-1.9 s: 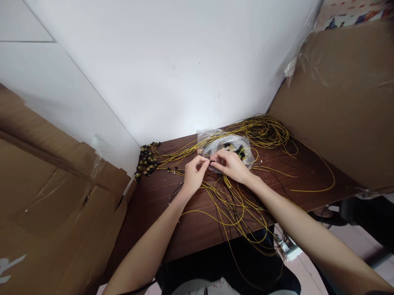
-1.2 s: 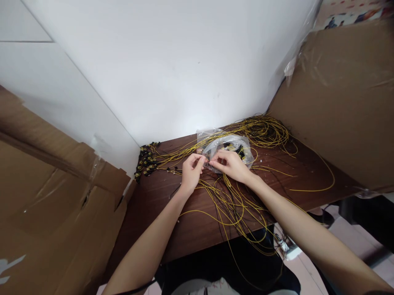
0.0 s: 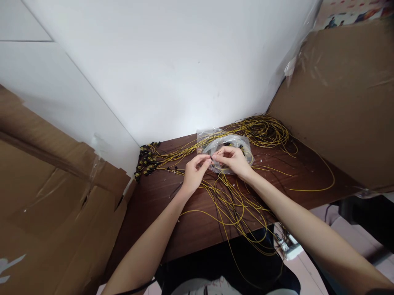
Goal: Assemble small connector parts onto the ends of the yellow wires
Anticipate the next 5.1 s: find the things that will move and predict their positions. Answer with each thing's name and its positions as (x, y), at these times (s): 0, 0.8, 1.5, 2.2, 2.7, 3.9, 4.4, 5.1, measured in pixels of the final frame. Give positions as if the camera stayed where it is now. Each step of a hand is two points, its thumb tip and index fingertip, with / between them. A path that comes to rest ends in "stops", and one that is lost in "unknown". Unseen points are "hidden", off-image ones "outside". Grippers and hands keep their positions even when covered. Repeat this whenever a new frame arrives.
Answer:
right hand: (213, 157)/(214, 158) (216, 155)/(218, 155) (216, 155)/(218, 153) (220, 150)/(223, 149) (219, 150)/(222, 150) (217, 153)/(222, 153) (212, 160)/(216, 164) (214, 156)/(217, 159)

